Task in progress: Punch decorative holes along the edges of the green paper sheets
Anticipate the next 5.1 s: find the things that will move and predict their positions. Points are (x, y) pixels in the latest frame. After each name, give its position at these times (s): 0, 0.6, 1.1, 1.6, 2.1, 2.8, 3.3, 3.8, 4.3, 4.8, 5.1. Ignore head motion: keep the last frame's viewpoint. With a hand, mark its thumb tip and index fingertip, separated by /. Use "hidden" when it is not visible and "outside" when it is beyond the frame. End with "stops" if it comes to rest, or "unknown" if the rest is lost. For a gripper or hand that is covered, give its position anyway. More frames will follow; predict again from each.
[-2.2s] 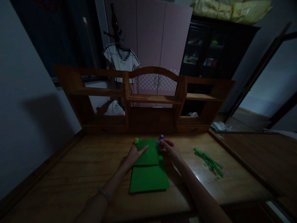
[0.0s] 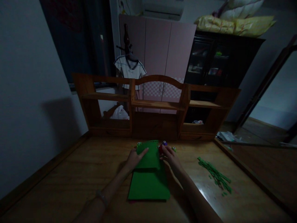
red craft punch: (161, 149) (161, 149) (161, 152) stops
left hand: (148, 150)/(147, 150) (148, 150)/(147, 152) (149, 151)/(148, 152) (150, 152)/(148, 153) (150, 152)/(149, 153) (149, 152)/(149, 153) (150, 153)/(149, 153) (150, 153)/(149, 152) stops
right hand: (164, 148)/(161, 148) (161, 149)/(160, 149) (158, 154)/(158, 152) (158, 154)/(158, 153) (157, 155)/(157, 154) (157, 156)/(157, 154) (157, 157)/(158, 157) (157, 157)/(157, 156) stops

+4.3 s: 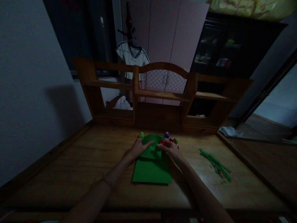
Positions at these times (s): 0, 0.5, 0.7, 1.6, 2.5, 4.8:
right hand: (160, 146)/(159, 145) (160, 145)/(159, 143) (160, 145)/(159, 143) (159, 144)/(158, 143) (160, 145)/(161, 141) (165, 142)/(164, 143)

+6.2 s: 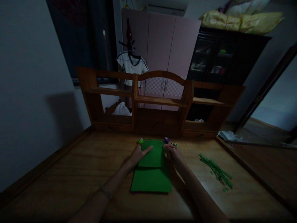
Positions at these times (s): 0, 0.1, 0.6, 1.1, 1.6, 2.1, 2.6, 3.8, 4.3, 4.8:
small green paper sheet with punched edges: (151, 153) (152, 153) (156, 148) (155, 146) stops
right hand: (165, 147)/(166, 149) (166, 146)/(167, 149) (169, 144)/(172, 149) (169, 144)/(172, 150) (166, 144)/(170, 151) (167, 145)/(169, 149) stops

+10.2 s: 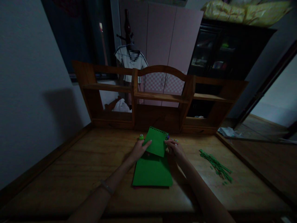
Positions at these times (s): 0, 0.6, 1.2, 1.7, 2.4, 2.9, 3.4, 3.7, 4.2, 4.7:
small green paper sheet with punched edges: (155, 142) (155, 142) (156, 142) (154, 141) (154, 141) (154, 140) (155, 138) (152, 139) (148, 134) (135, 130)
red craft punch: hidden hidden hidden hidden hidden hidden (168, 143) (165, 143) (172, 144) (176, 144)
left hand: (152, 142)/(151, 146) (152, 142)/(151, 146) (151, 142)/(151, 146) (150, 141)/(150, 145) (151, 141)/(150, 145) (150, 140)/(150, 144) (155, 145)/(153, 149) (156, 147)/(153, 155) (149, 139)/(150, 150) (140, 134)/(143, 142)

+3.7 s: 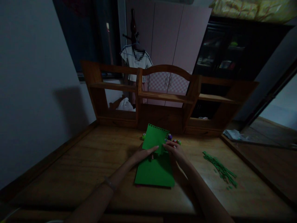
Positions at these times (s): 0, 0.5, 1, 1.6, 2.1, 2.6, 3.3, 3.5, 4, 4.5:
small green paper sheet with punched edges: (155, 139) (151, 133) (138, 129) (146, 130) stops
red craft punch: (168, 144) (175, 145) (179, 145) (184, 144) stops
left hand: (158, 146)/(155, 155) (152, 139)/(152, 149) (143, 133)/(145, 141) (148, 136)/(149, 147) (149, 137)/(150, 148) stops
right hand: (165, 145)/(165, 146) (175, 140)/(169, 140) (184, 136)/(184, 135) (183, 141)/(183, 143) (187, 145)/(187, 146) (184, 144)/(184, 142) (163, 148)/(160, 141) (163, 147)/(159, 142) (163, 147)/(160, 142) (168, 141)/(168, 137)

